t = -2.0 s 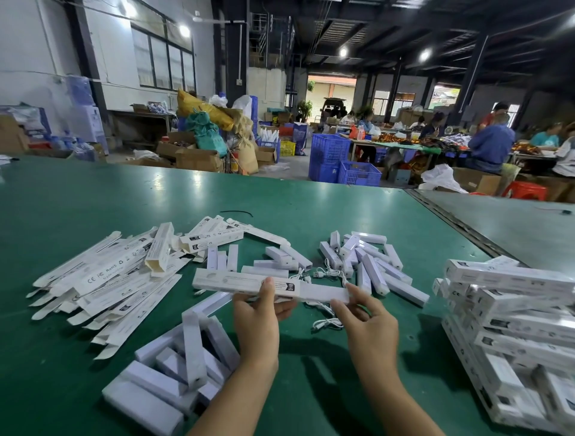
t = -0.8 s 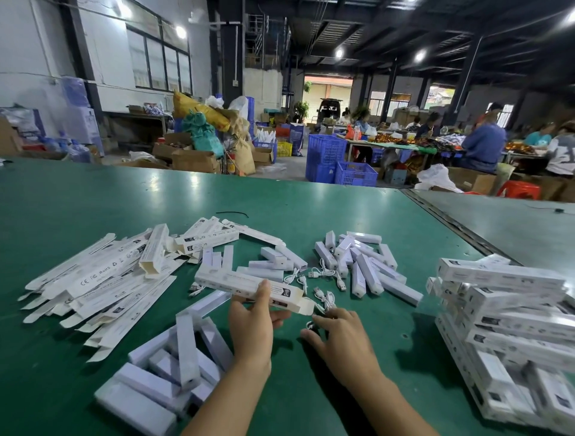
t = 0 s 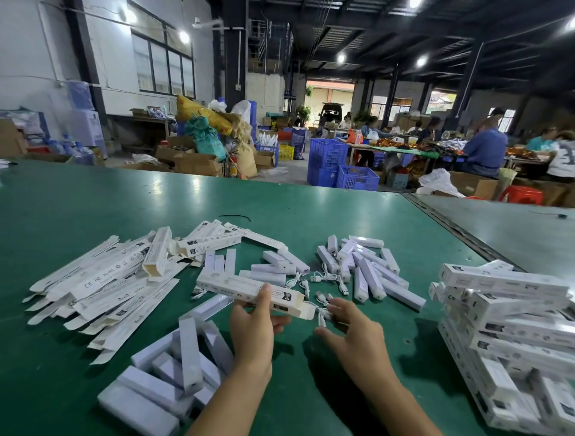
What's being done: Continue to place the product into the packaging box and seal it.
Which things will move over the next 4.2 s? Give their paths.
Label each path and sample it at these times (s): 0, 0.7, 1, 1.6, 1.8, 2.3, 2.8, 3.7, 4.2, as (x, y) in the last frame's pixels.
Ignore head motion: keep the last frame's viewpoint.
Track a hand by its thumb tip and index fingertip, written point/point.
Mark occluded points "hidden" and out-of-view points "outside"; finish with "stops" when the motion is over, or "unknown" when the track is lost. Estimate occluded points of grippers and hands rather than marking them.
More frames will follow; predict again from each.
white printed packaging box: (253, 291) (266, 288) (273, 289) (280, 284) (285, 285) (297, 287) (298, 289) (300, 297) (297, 295)
left hand: (265, 287)/(265, 294) (281, 287)/(277, 290) (290, 290)/(286, 289) (298, 290)/(294, 293) (297, 289)/(282, 281) (308, 293)/(305, 272) (329, 307)/(314, 283) (314, 298)/(310, 293) (308, 298)/(306, 291)
right hand: (315, 333)/(327, 299) (319, 322)/(313, 307) (321, 319)/(331, 301) (317, 325)/(318, 322) (312, 331)/(322, 327) (320, 324)/(329, 331) (327, 311)/(338, 318) (324, 313)/(327, 294) (323, 315)/(320, 297)

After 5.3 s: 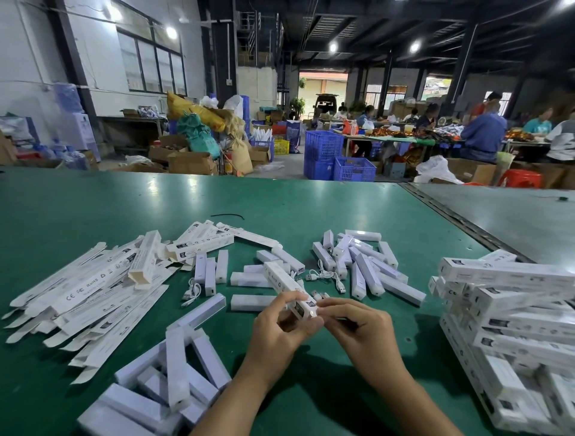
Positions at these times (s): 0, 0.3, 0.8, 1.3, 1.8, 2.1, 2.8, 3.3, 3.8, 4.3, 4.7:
white printed packaging box: (290, 289) (295, 291) (296, 290) (306, 295) (295, 271) (370, 237) (466, 254) (487, 259) stops
left hand: (325, 321)/(312, 300) (325, 319)/(313, 301) (313, 304)/(314, 305) (307, 305)/(314, 306) (310, 303)/(284, 263) (320, 308)/(296, 272) (322, 316)/(296, 279) (321, 318)/(298, 282) (268, 286)/(269, 268) (145, 291)/(128, 272) (171, 286)/(164, 272)
right hand: (322, 320)/(319, 313) (321, 320)/(320, 311) (311, 325)/(311, 315) (311, 327)/(312, 316) (312, 314)/(303, 320) (361, 277)/(343, 284) (429, 262)/(415, 259) (415, 264)/(409, 255) (316, 324)/(317, 302) (315, 323)/(315, 303) (315, 322)/(308, 306)

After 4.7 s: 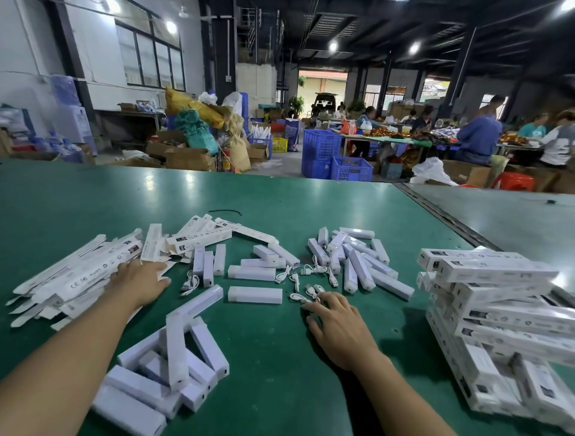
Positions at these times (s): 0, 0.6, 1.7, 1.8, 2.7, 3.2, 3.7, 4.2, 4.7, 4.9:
white printed packaging box: (151, 246) (260, 234) (330, 316) (324, 308) (337, 364) (336, 371) (334, 353) (317, 348) (294, 309) (292, 311)
left hand: (169, 278)/(162, 264) (245, 262)/(250, 260) (315, 325)/(322, 325) (311, 321)/(316, 321) (295, 307)/(303, 292) (304, 317)/(284, 317) (302, 308)/(282, 287) (284, 305)/(268, 285) (268, 286)/(267, 272) (280, 290)/(284, 284)
right hand: (308, 313)/(302, 299) (308, 296)/(308, 282) (341, 277)/(329, 291) (347, 275)/(326, 284) (297, 316)/(294, 341) (295, 340)/(281, 350) (303, 339)/(296, 331) (294, 329)/(288, 322) (300, 315)/(288, 304) (298, 310)/(281, 314)

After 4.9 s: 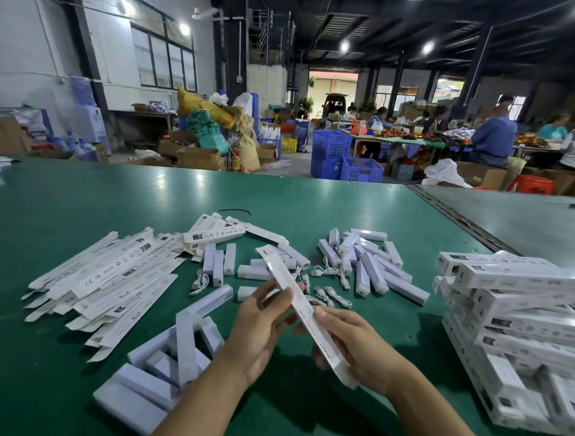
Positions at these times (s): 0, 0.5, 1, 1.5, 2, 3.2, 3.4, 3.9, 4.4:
white printed packaging box: (306, 314) (300, 289) (296, 280) (296, 287) (284, 278) (292, 276) (298, 279) (319, 305) (260, 280)
left hand: (292, 292)/(296, 286) (295, 295)/(263, 259) (306, 308)/(298, 271) (317, 314)/(310, 284) (305, 302)/(299, 281) (308, 310)/(309, 289) (311, 312)/(313, 289) (302, 300)/(313, 297) (276, 282)/(274, 279)
right hand: (311, 313)/(293, 317) (308, 317)/(311, 304) (317, 313)/(299, 292) (315, 313)/(323, 306) (304, 330)/(301, 314) (315, 317)/(314, 312) (314, 320)/(324, 309) (332, 320)/(329, 288) (289, 326)/(270, 287)

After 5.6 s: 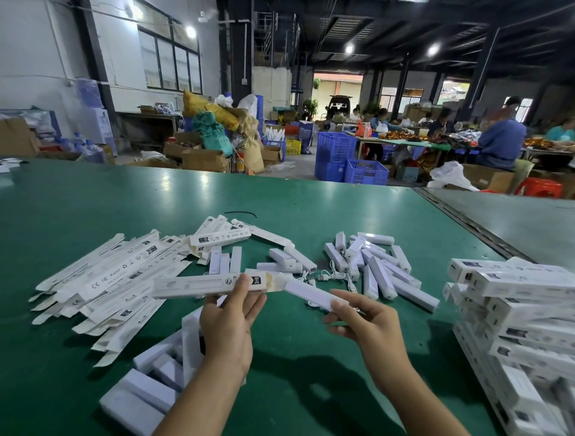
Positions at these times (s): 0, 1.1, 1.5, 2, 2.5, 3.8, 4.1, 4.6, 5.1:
white printed packaging box: (216, 285) (224, 281) (233, 283) (240, 284) (262, 293) (248, 294) (268, 301) (279, 307) (258, 300)
white LED light bar: (316, 296) (310, 301) (313, 298) (307, 307) (312, 312) hidden hidden hidden hidden
coiled white cable: (340, 299) (340, 299) (340, 299) (340, 299) (340, 299) (340, 299) (344, 313) (354, 329) (329, 307)
left hand: (244, 277)/(235, 273) (253, 278)/(244, 267) (261, 281)/(252, 277) (266, 283)/(264, 285) (286, 292)/(287, 294) (269, 288)/(271, 291) (290, 300)/(292, 307) (300, 307)/(300, 312) (284, 299)/(283, 302)
right hand: (333, 303)/(329, 295) (334, 305)/(327, 303) (335, 303)/(333, 297) (320, 328)/(320, 309) (307, 328)/(325, 325) (329, 319)/(335, 307) (333, 323)/(334, 317) (341, 330)/(347, 322) (327, 319)/(331, 303)

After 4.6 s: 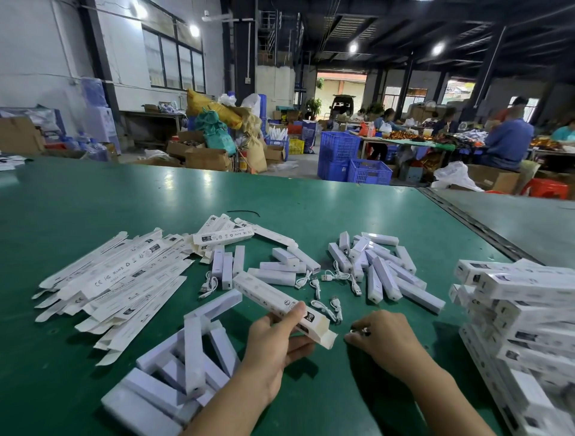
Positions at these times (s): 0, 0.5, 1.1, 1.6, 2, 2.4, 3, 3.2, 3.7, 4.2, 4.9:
white printed packaging box: (283, 307) (262, 299) (259, 295) (265, 292) (267, 291) (287, 298) (312, 310) (312, 311) (310, 306) (304, 296) (328, 272)
coiled white cable: (361, 331) (338, 308) (320, 309) (325, 307) hidden hidden hidden hidden hidden hidden hidden
left hand: (304, 307)/(305, 313) (289, 299)/(287, 301) (286, 293)/(283, 295) (299, 297)/(291, 291) (305, 301)/(296, 295) (295, 292)/(262, 267) (323, 309)/(317, 287) (318, 306)/(319, 293) (313, 305)/(326, 298) (329, 315)/(328, 302) (318, 314)/(320, 281)
right hand: (346, 331)/(351, 323) (332, 319)/(336, 303) (326, 314)/(333, 296) (324, 313)/(333, 302) (320, 316)/(321, 302) (326, 318)/(315, 308) (334, 327)/(314, 315) (316, 331)/(312, 313) (326, 315)/(320, 310) (323, 321)/(325, 310) (316, 310)/(302, 322)

